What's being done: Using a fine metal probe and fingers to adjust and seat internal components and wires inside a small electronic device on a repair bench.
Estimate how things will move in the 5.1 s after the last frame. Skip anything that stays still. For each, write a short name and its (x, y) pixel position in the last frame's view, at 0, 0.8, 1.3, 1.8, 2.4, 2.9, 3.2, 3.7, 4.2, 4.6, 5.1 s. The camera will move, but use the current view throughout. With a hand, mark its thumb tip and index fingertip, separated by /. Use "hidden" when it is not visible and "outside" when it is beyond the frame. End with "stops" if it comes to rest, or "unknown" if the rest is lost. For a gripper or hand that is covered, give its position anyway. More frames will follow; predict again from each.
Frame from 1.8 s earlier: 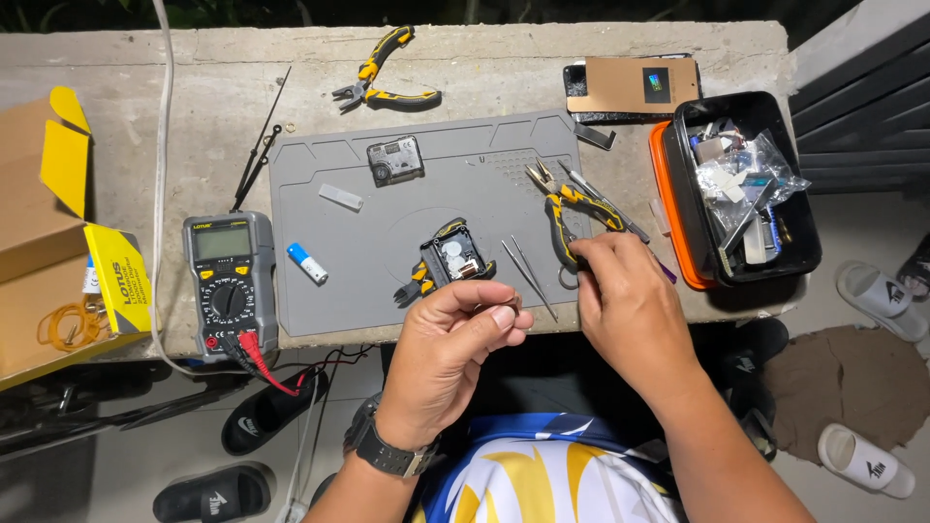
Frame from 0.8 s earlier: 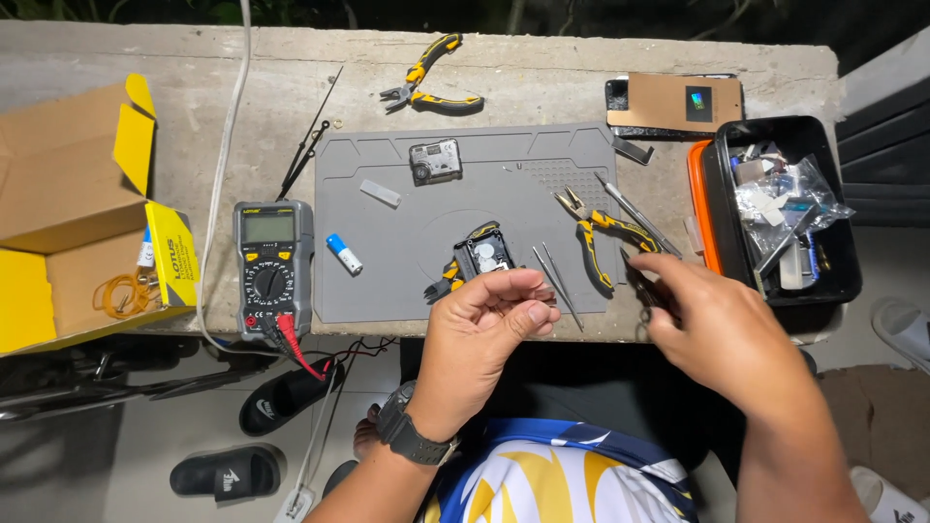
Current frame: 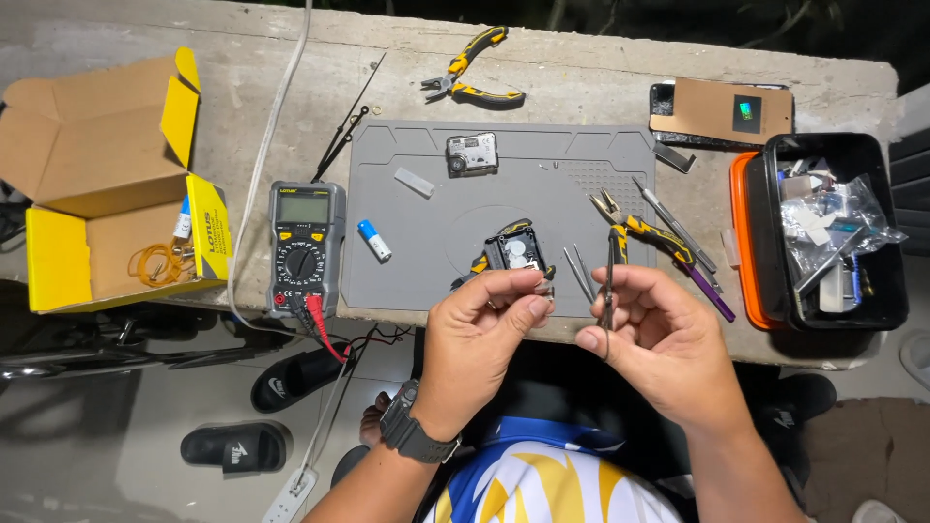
small dark metal scissors: (609, 293) (559, 286) (563, 291) (565, 298) (633, 290) (649, 319) hidden hidden hidden (658, 318) (658, 318)
tiny metal contact strip: (548, 292) (523, 307) (527, 318) (526, 316) (539, 313) (561, 317) (569, 335) (542, 314) (522, 301) (515, 283) (509, 262)
left hand: (540, 303)/(538, 279) (515, 314)/(515, 295) (526, 326)/(524, 294) (518, 323)/(522, 303) (529, 323)/(538, 299) (548, 327)/(560, 308) (558, 340)/(567, 322) (532, 308)/(538, 296) (508, 297)/(517, 283) (505, 278)/(508, 257) (507, 265)/(504, 246)
right hand: (582, 338)/(598, 278) (532, 324)/(553, 268) (542, 336)/(551, 275) (546, 344)/(553, 286) (616, 322)/(641, 276) (652, 341)/(649, 310) (590, 339)/(565, 322) (553, 303)/(548, 302) (554, 292)/(538, 291) (531, 284)/(520, 283) (521, 263)/(516, 272)

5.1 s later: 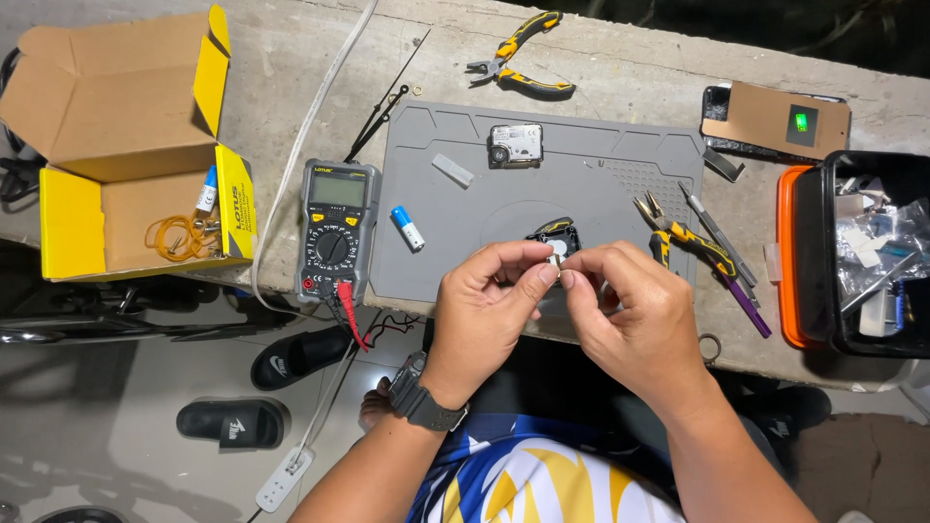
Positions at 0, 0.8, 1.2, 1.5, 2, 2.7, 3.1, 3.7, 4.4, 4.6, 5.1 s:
tiny metal contact strip: (557, 266) (553, 255) (561, 267) (567, 277) (560, 276) (571, 274) (574, 282) (564, 277) (560, 237) (562, 234) (556, 230)
left hand: (555, 269)/(551, 248) (543, 257)/(552, 233) (552, 270)/(558, 255) (556, 279)/(561, 267) (551, 281)/(562, 266) (555, 282)/(573, 266) (564, 292)/(570, 278) (546, 276)/(557, 269) (552, 241)/(563, 219) (555, 238)/(569, 212) (549, 239)/(557, 217)
right hand: (571, 268)/(564, 277) (569, 254)/(566, 266) (570, 268)/(569, 283) (576, 276)/(574, 290) (580, 281)/(571, 284) (589, 271)/(588, 279) (589, 279)/(593, 292) (581, 294)/(572, 291) (575, 258)/(571, 238) (573, 248)/(575, 229) (568, 241)/(566, 227)

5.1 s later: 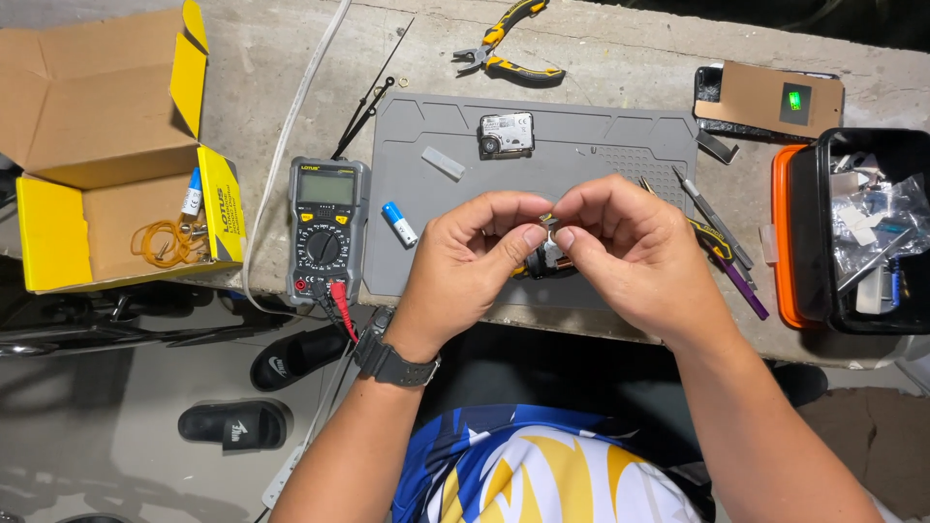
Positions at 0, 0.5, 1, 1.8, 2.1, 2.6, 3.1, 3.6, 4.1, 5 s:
tiny metal contact strip: (549, 224) (535, 227) (529, 230) (532, 220) (534, 223) (532, 225) (534, 225) (537, 229) (540, 225) (577, 205)
left hand: (542, 232)/(549, 210) (528, 236)/(532, 216) (523, 243)/(524, 227) (522, 242)/(523, 233) (523, 242)/(523, 233) (525, 242)/(527, 231) (526, 242)/(529, 230) (530, 241)/(533, 229) (533, 239)/(534, 228) (545, 287)/(538, 212)
right hand: (561, 234)/(559, 220) (548, 233)/(542, 224) (555, 226)/(534, 217) (562, 219)/(544, 214) (552, 223)/(541, 217) (542, 217)/(543, 220) (545, 217)/(547, 219) (550, 218)/(549, 219) (554, 216)/(542, 219) (593, 196)/(567, 192)

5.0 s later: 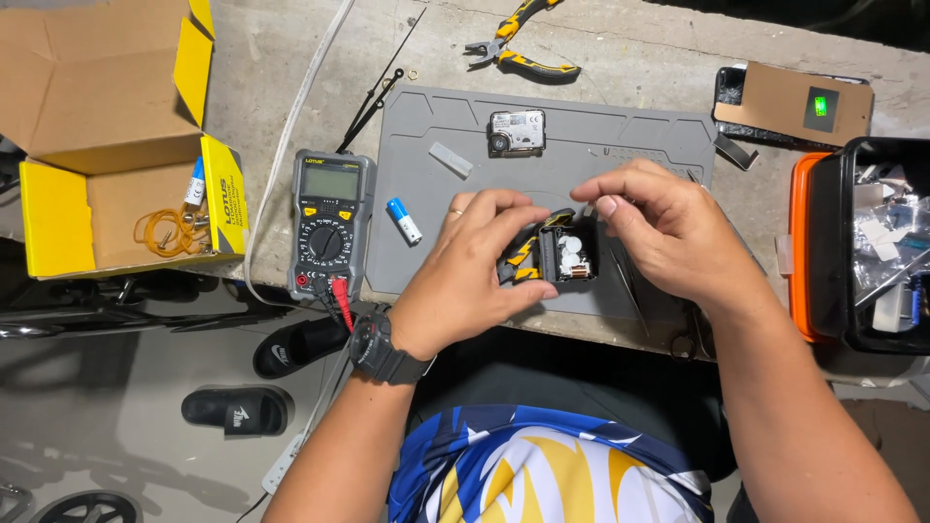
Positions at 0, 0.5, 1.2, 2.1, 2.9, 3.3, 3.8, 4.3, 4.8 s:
open black clock movement with white gears: (568, 253) (566, 251) (556, 242) (540, 267) (540, 272) (548, 284) (550, 287) (553, 285) (554, 279)
tiny metal contact strip: (587, 211) (591, 217) (643, 229) (616, 253) (603, 268) (606, 285) (591, 299) (585, 302) (582, 289)
left hand: (550, 293)/(546, 216) (548, 287)/(549, 218) (522, 254)/(561, 185) (512, 229)/(582, 228) (515, 235)/(580, 237) (527, 243)/(583, 250) (533, 233)/(584, 254) stops
right hand: (603, 202)/(577, 197) (604, 213)/(588, 200) (664, 221)/(636, 191) (634, 252)/(632, 237) (606, 267)/(608, 260) (622, 279)/(621, 263) (601, 296)/(598, 285) (596, 301)/(597, 290) (591, 291)/(589, 283)

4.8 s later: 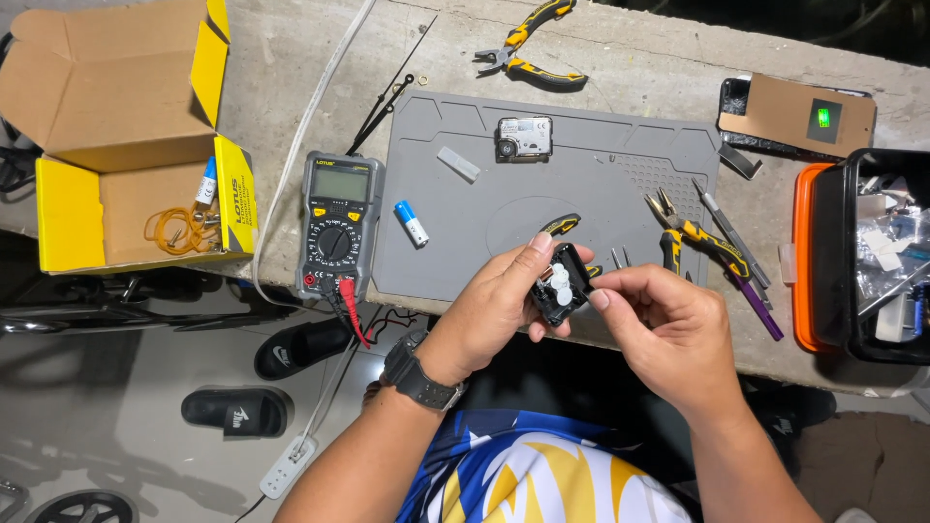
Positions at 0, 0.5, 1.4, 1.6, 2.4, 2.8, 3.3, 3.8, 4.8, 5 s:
tiny metal contact strip: (589, 293) (594, 290) (597, 279) (597, 278) (594, 281) (590, 282) (585, 275) (588, 276) (606, 279) (605, 282)
left hand: (543, 236)/(587, 253) (546, 237)/(587, 252) (557, 243)/(593, 247) (553, 247)/(592, 246) (542, 249)/(583, 243) (548, 252)/(586, 244) (542, 246)/(582, 241) (527, 238)/(572, 237) (570, 271)/(594, 257) (564, 270)/(589, 256)
right hand: (597, 295)/(595, 287) (607, 286)/(604, 285) (609, 276)/(605, 275) (608, 276)/(604, 276) (601, 283)/(599, 269) (605, 280)/(600, 280) (603, 277)/(596, 281) (609, 278)/(593, 276) (617, 277)/(610, 281) (617, 278)/(609, 283)

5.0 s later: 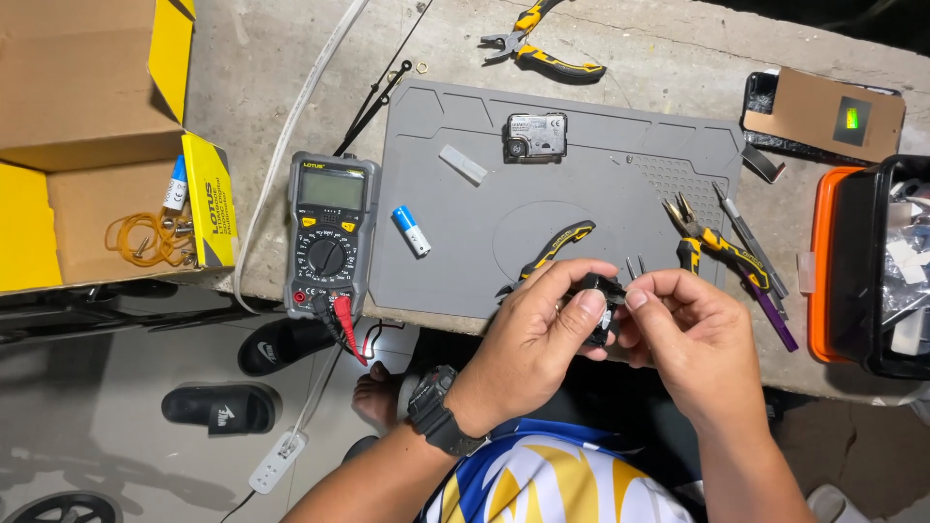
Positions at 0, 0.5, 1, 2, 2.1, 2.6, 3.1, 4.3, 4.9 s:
open black clock movement with white gears: (597, 309) (596, 311) (591, 314) (590, 306) (588, 306) (584, 305) stops
tiny metal contact strip: (622, 295) (621, 299) (618, 300) (613, 303) (610, 306) (610, 302) (604, 304) (599, 302) (595, 297)
left hand: (589, 294)/(611, 273) (593, 303)/(616, 278) (587, 308)/(612, 282) (579, 306)/(606, 280) (578, 305)/(604, 279) (574, 300)/(600, 280) (574, 301)/(597, 281) (573, 297)/(599, 279) (571, 294)/(595, 275)
right hand: (634, 291)/(626, 297) (632, 294)/(622, 308) (629, 297)/(618, 309) (621, 303)/(613, 311) (619, 308)/(614, 305) (618, 306)/(615, 306) (613, 306)/(605, 311) (606, 306)/(603, 310) (602, 299)/(602, 303)

